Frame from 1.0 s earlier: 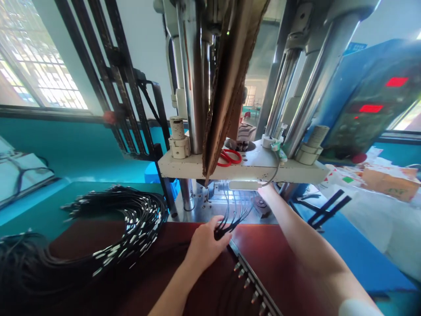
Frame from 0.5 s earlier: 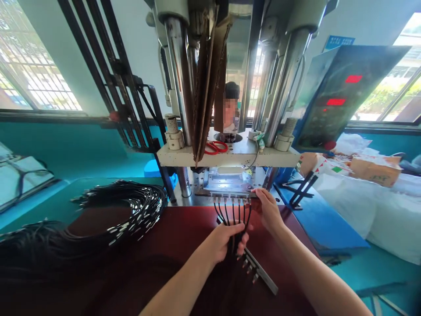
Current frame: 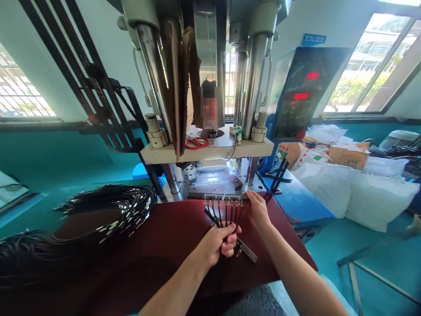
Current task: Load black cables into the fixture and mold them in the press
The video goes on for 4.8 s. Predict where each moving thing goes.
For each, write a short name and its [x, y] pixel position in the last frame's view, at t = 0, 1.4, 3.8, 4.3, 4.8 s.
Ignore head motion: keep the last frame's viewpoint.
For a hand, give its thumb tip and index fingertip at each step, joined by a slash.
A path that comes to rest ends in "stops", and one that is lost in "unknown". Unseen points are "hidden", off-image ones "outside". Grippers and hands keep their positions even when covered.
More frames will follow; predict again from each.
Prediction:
metal fixture bar: [225, 197] [254, 213] stops
metal fixture bar: [241, 245] [232, 233] hidden hidden hidden
bunch of black cables: [224, 223] [225, 221] [181, 255] stops
bunch of black cables: [222, 250] [222, 250] [221, 208] [213, 197] [217, 202]
left hand: [237, 223]/[239, 230] [210, 230]/[221, 217] [218, 214]/[218, 220] [210, 189]/[210, 195] [213, 198]/[212, 200]
right hand: [246, 191]/[245, 194] [258, 257]/[249, 249] unknown

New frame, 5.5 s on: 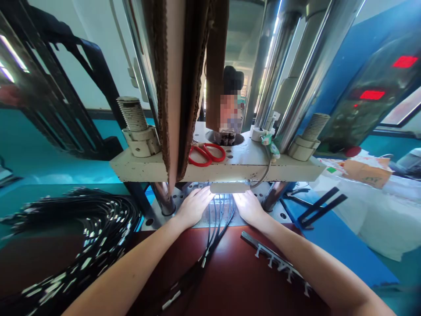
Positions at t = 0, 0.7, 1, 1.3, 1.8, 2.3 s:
left hand: [205, 202]/[215, 195] [237, 208]/[237, 195] [241, 200]/[239, 191] [242, 199]/[238, 188] [236, 199]/[233, 187] [214, 196]/[213, 186]
right hand: [235, 197]/[232, 193] [243, 194]/[234, 184] [240, 192]/[232, 183] [237, 190]/[232, 183] [239, 188]/[235, 187] [224, 186]/[218, 185]

